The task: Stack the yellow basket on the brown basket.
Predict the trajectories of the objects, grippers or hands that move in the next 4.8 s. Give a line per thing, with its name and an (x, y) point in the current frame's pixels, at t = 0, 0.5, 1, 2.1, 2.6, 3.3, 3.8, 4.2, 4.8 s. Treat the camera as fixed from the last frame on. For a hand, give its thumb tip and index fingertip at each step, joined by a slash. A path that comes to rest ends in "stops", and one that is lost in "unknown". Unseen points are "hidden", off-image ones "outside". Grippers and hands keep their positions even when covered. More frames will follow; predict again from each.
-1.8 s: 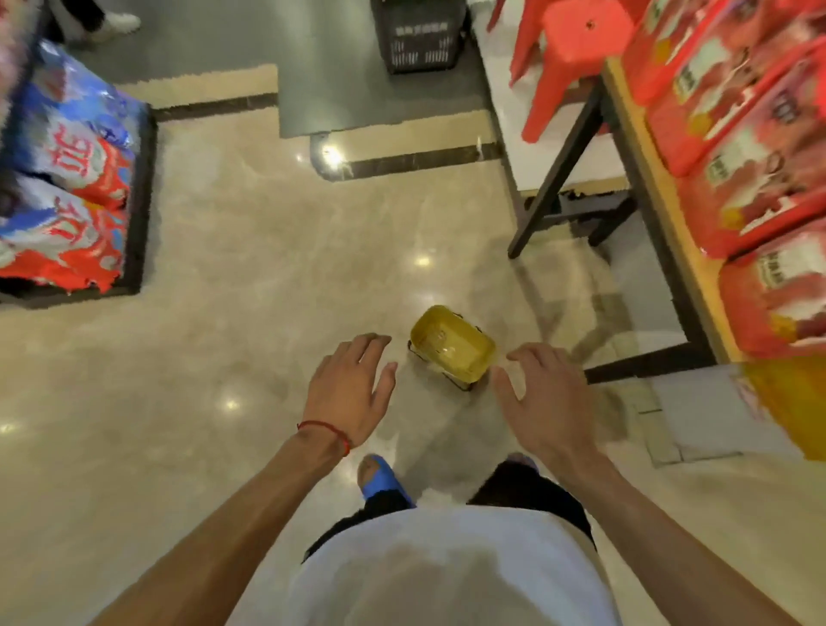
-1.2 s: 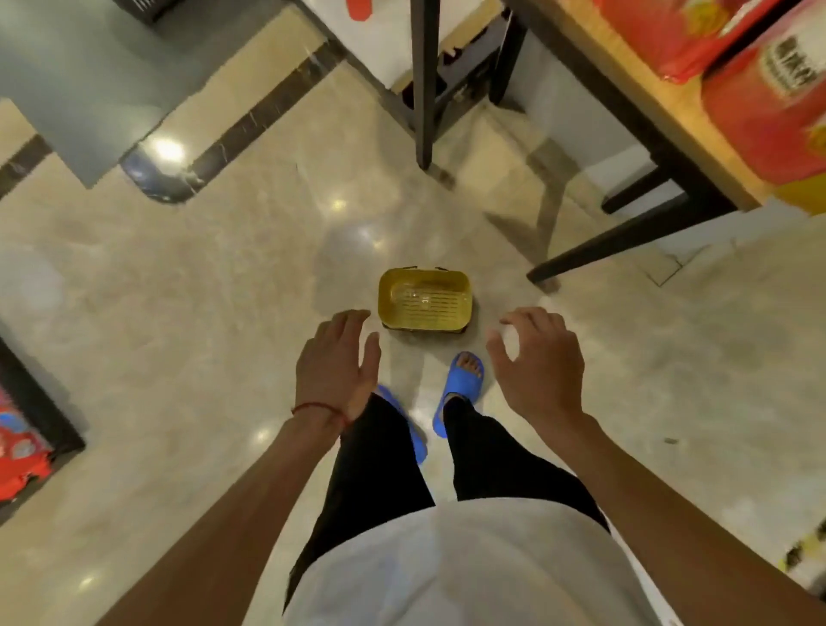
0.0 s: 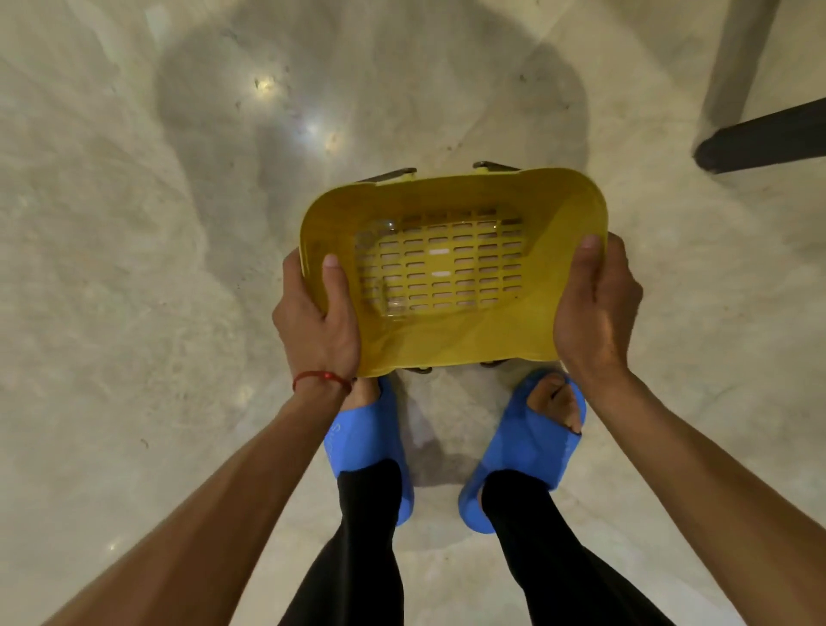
yellow plastic basket: (449, 268) (548, 390) hidden hidden hidden hidden hidden hidden hidden
left hand: (325, 258)/(321, 252) (214, 369)/(275, 358) unknown
right hand: (600, 241)/(573, 248) outside unknown

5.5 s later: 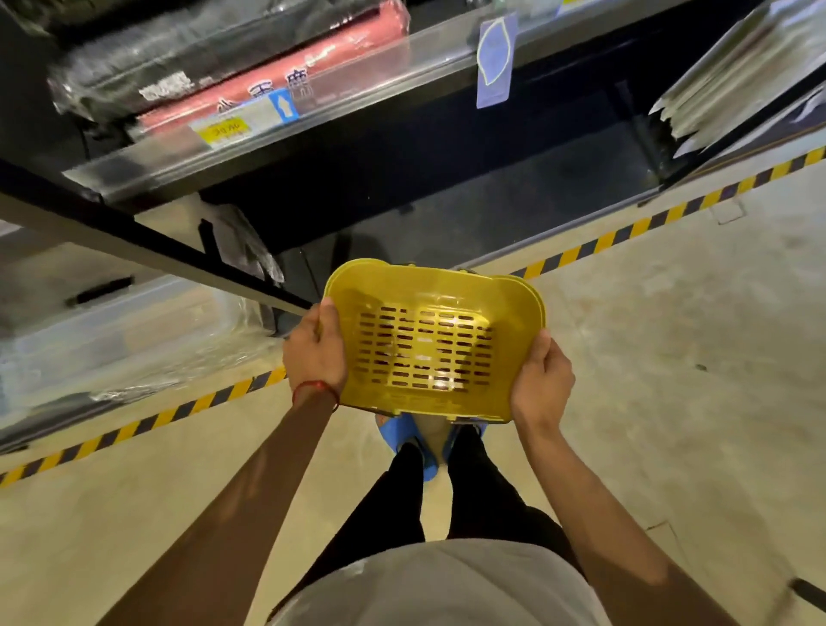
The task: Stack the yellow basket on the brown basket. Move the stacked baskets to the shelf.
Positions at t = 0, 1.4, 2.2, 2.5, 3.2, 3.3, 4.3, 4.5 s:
yellow plastic basket: (431, 342) (433, 346) (435, 323) (435, 323) (435, 323) hidden hidden hidden
left hand: (321, 299)/(328, 305) (347, 322)/(357, 330) (353, 462)/(350, 425) (349, 576)/(348, 526) (383, 461)/(387, 441) (389, 446)/(391, 429) (392, 396)/(384, 385) (384, 385)/(367, 366)
right hand: (549, 329)/(517, 339) (525, 344)/(510, 339) (470, 507)/(486, 477) (455, 598)/(479, 556) (416, 463)/(429, 449) (422, 450)/(433, 438) (461, 407)/(477, 394) (465, 399)/(483, 383)

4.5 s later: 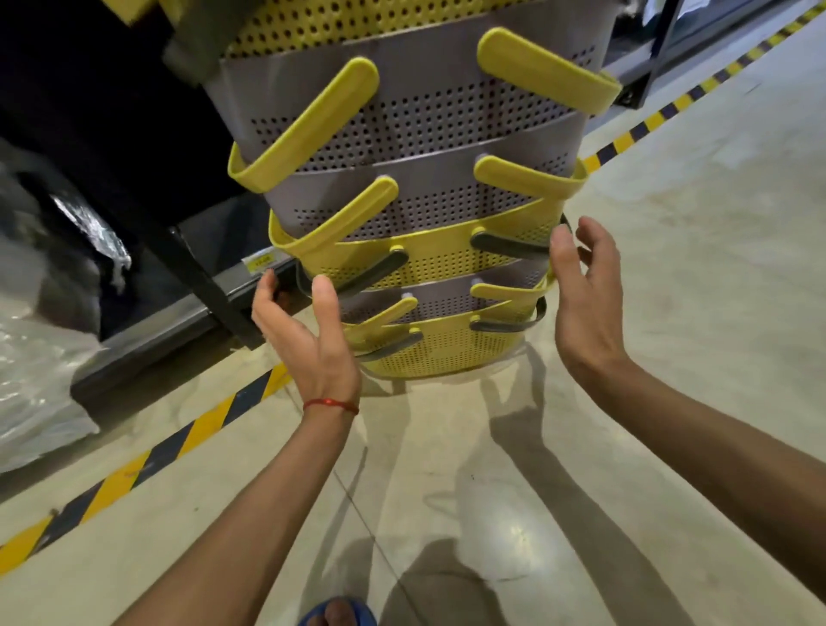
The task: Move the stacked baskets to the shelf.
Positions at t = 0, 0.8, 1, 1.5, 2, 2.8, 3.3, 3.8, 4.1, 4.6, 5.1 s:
stack of brown, yellow and grey baskets: (419, 181) (423, 165) (425, 167) (430, 170) (431, 168) (422, 161) (389, 118) (385, 72) outside outside outside
left hand: (322, 279)/(276, 272) (322, 252)/(300, 252) (324, 258)/(306, 251) (329, 253)/(326, 251) (323, 249)/(329, 251) (308, 248)/(320, 246) (288, 221)/(313, 230) (319, 180)/(309, 194) (317, 86)/(299, 125) (272, 2)/outside outside
right hand: (564, 230)/(584, 214) (540, 214)/(537, 208) (537, 214)/(522, 215) (542, 213)/(528, 208) (547, 207)/(516, 218) (531, 211)/(512, 216) (523, 159)/(495, 166) (501, 109)/(470, 123) (508, 54)/(477, 71) outside outside

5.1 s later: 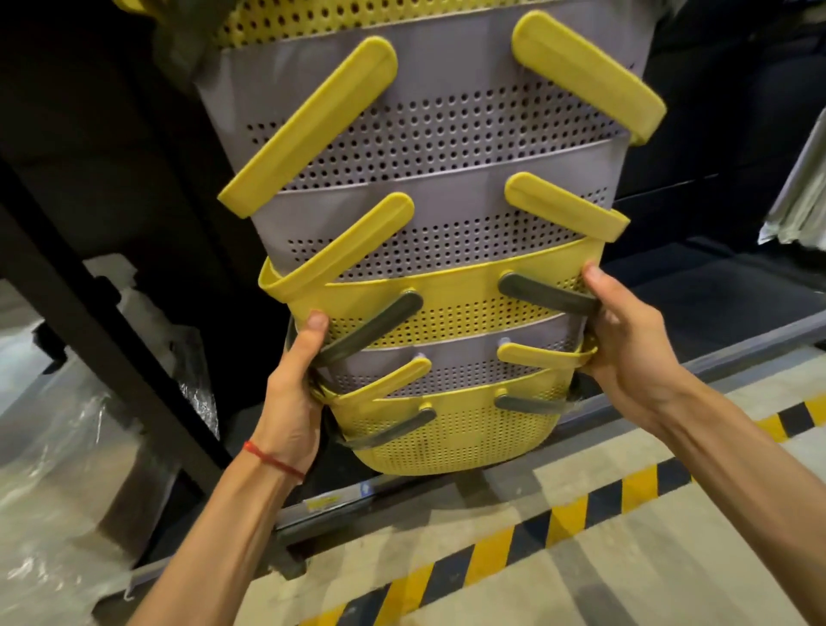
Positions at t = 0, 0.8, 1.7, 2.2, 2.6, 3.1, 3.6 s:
stack of brown, yellow and grey baskets: (445, 207) (423, 228) (417, 237) (416, 234) (416, 240) (482, 209) (496, 195)
left hand: (322, 317)/(345, 294) (346, 302)/(342, 300) (352, 319)/(328, 309) (352, 313)/(339, 301) (359, 316)/(341, 306) (428, 276)/(411, 271) (450, 260)/(430, 256)
right hand: (587, 270)/(543, 270) (522, 260)/(498, 264) (516, 266)/(502, 262) (508, 272)/(489, 260) (508, 276)/(491, 261) (563, 242)/(543, 234) (570, 226)/(551, 224)

